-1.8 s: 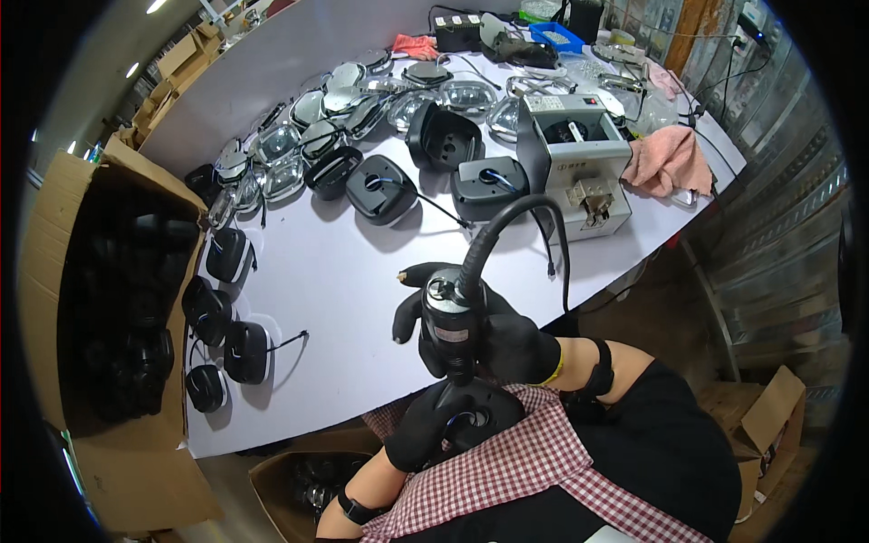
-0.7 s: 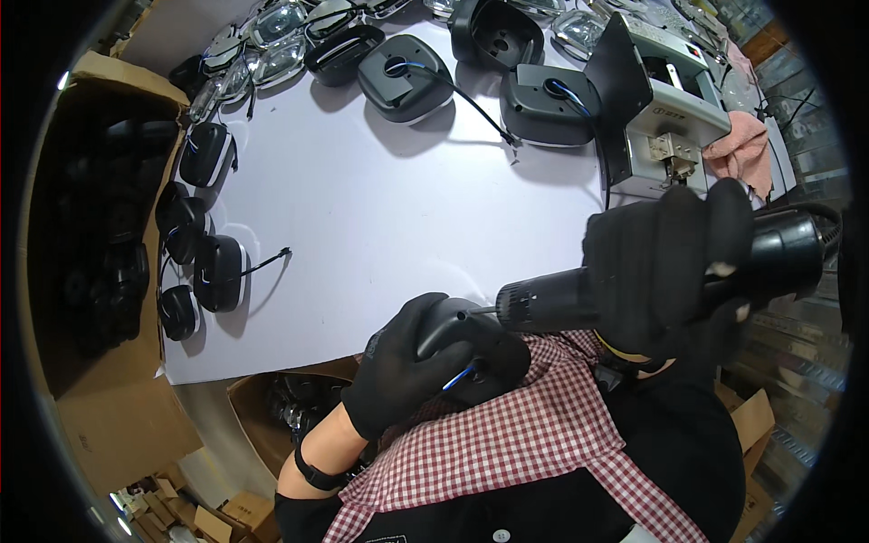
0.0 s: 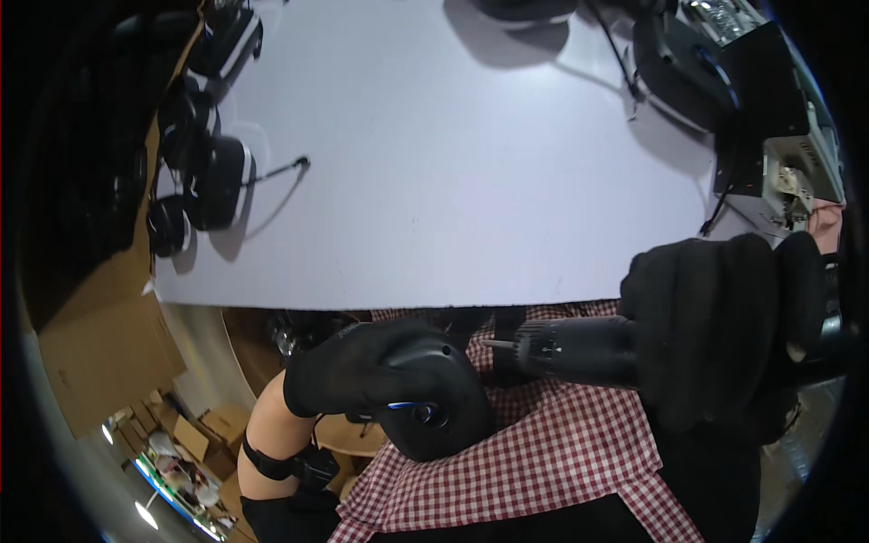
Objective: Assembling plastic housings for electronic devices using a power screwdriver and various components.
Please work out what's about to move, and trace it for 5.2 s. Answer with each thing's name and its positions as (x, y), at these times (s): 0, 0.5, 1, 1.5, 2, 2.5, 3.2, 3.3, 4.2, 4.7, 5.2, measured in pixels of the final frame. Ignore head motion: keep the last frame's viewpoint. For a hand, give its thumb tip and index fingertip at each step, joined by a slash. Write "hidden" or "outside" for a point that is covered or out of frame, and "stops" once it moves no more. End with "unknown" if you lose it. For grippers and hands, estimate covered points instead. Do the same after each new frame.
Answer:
black power screwdriver: (665, 346) (606, 398) (607, 476) (770, 407) (811, 238) (628, 344) (591, 455) (566, 492) (730, 401) (779, 283) (785, 241)
black plastic housing with wire: (432, 396) (448, 430) (447, 429) (471, 397) (472, 362) (427, 434) (441, 448) (438, 447) (462, 416) (410, 327) (299, 130)
left hand: (428, 392)/(443, 344) (447, 436)/(460, 378) (458, 413)/(467, 378) (491, 397)/(488, 346) (481, 370)/(475, 293) (423, 437)/(413, 387) (443, 461)/(434, 409) (439, 452)/(428, 410) (467, 430)/(454, 371) (419, 344)/(369, 249) (323, 137)/(287, 50)
right hand: (751, 276)/(731, 272) (669, 432)/(696, 356) (604, 496)/(614, 430) (746, 475)/(776, 423) unknown

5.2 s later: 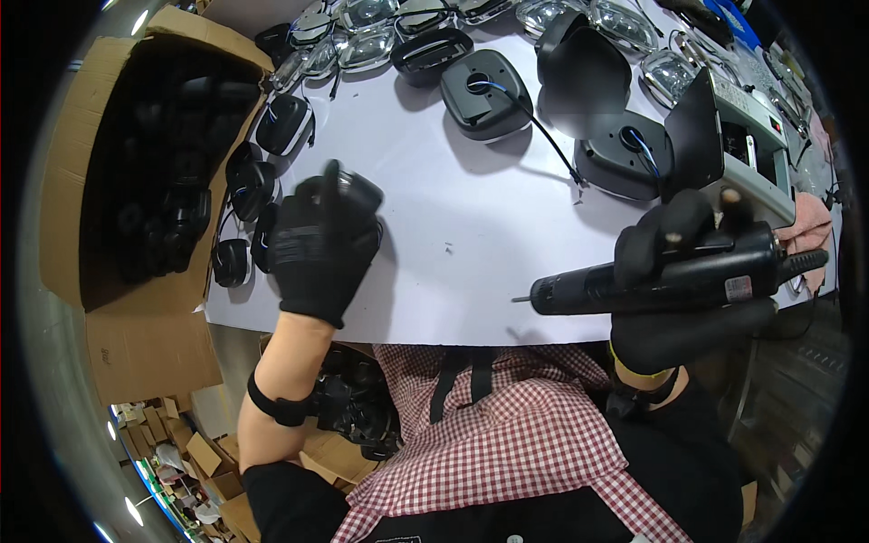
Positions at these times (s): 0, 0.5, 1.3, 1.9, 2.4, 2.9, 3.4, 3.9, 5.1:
black power screwdriver: (652, 282) (676, 289) (672, 316) (839, 316) (805, 301) (821, 338) (827, 343) (742, 386) (795, 336)
black plastic housing with wire: (346, 217) (457, 311) (438, 293) (438, 293) (438, 293) (438, 293) (438, 293) (438, 293) (475, 336)
left hand: (362, 222)/(338, 165) (439, 301)/(433, 261) (500, 334)/(495, 337) (564, 385)/(613, 334) (718, 354)/(747, 310) (739, 294)/(752, 279) (636, 404)/(669, 343) (636, 439)/(666, 377) (464, 349)/(455, 297)
right hand: (771, 309)/(723, 177) (787, 337)/(740, 185) (799, 315)/(779, 262) unknown

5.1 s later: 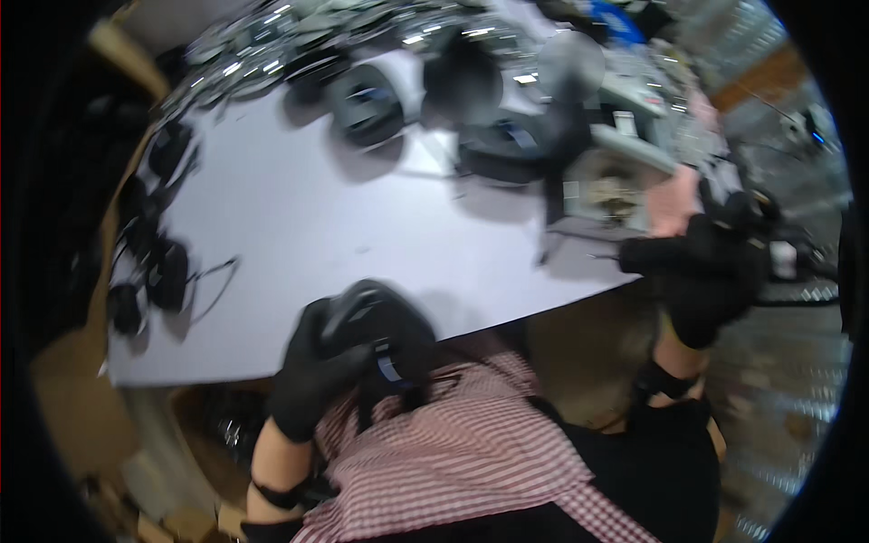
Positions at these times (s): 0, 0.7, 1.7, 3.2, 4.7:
black power screwdriver: (706, 258) (490, 354) (524, 374) (506, 351) (516, 318)
black plastic housing with wire: (380, 339) (377, 415) (401, 423) (403, 416) (367, 415)
left hand: (371, 353)/(351, 304) (380, 427)/(363, 386) (411, 425)/(407, 390) (408, 407)/(397, 389) (357, 395)/(355, 389)
right hand: (695, 239)/(713, 196) (587, 349)/(591, 282) (620, 413)/(636, 344) (498, 345)/(547, 309) (654, 306)/(599, 279)

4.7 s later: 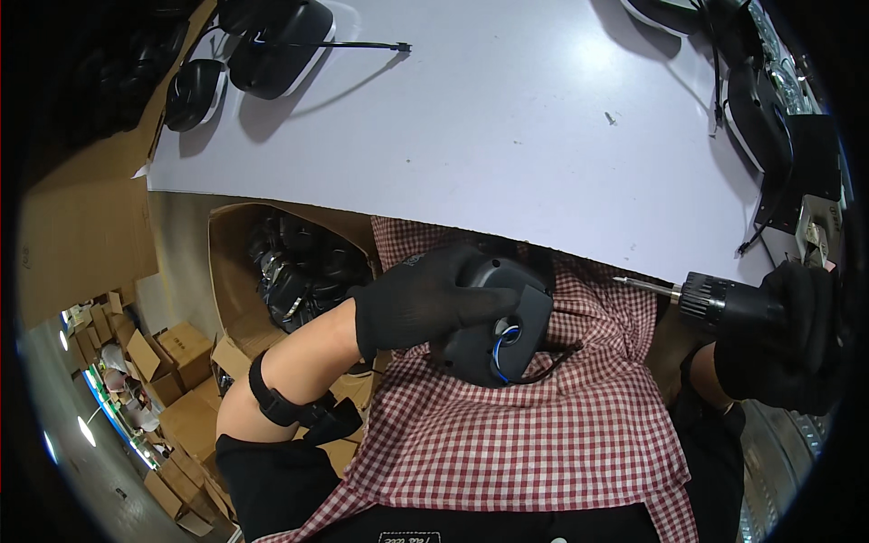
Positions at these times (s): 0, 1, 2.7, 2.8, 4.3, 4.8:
black power screwdriver: (760, 310) (707, 258) (699, 250) (699, 252) (767, 351) (750, 447)
black plastic housing with wire: (498, 322) (494, 330) (497, 343) (497, 344) (480, 343) (544, 347)
left hand: (515, 297)/(487, 279) (501, 315)/(478, 293) (507, 330)/(486, 302) (508, 332)/(488, 302) (457, 360)/(465, 274) (551, 354)/(541, 292)

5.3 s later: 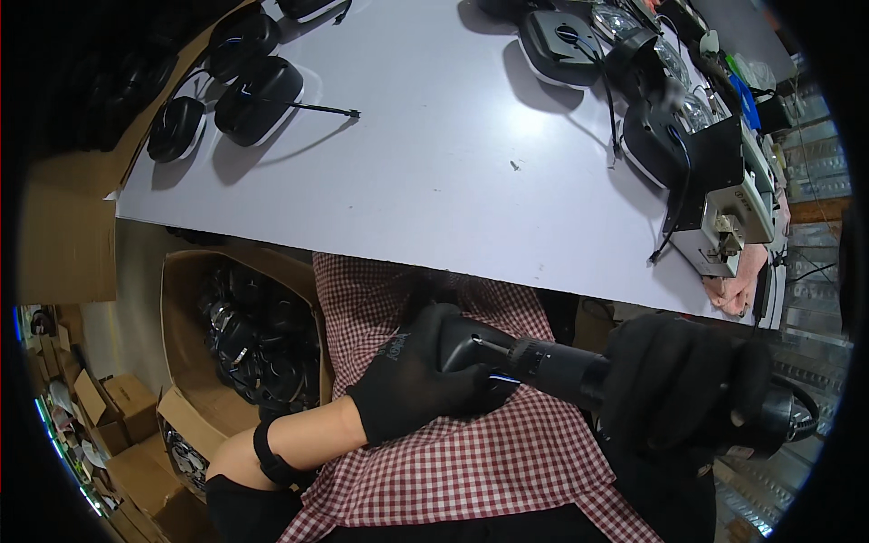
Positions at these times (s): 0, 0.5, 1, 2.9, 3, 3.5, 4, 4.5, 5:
black power screwdriver: (645, 391) (606, 411) (601, 373) (635, 196) (635, 196) (635, 196) (635, 196) (635, 196) (602, 196)
left hand: (484, 371)/(469, 324) (490, 385)/(457, 315) (497, 384)/(466, 341) (197, 271)/(192, 261) (183, 274)/(179, 263) (176, 290)/(176, 279) (189, 263)/(191, 253) (302, 318)/(311, 306) (532, 43)/(490, 43)
right hand: (735, 456)/(729, 408) (621, 476)/(618, 452) (566, 378)/(557, 398) (264, 521)/(221, 487) (244, 534)/(204, 503) outside (263, 508)/(233, 489) (605, 195)/(648, 125) (607, 211)/(615, 164)

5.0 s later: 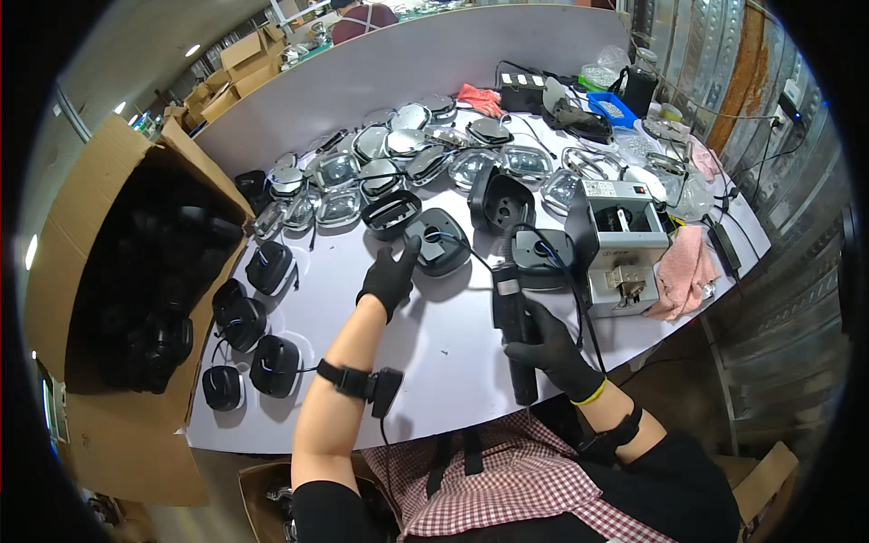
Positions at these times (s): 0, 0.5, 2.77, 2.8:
black power screwdriver: (515, 334) (655, 340) (589, 457) (585, 461)
black plastic housing with wire: (439, 242) (450, 262) (506, 451) (506, 451)
left hand: (427, 245)/(407, 251) (456, 263)/(454, 236) (518, 450)/(506, 432) (518, 449)/(506, 432)
right hand: (515, 347)/(517, 303) (713, 292)/(662, 275) (601, 483)/(593, 464) (597, 489)/(588, 470)

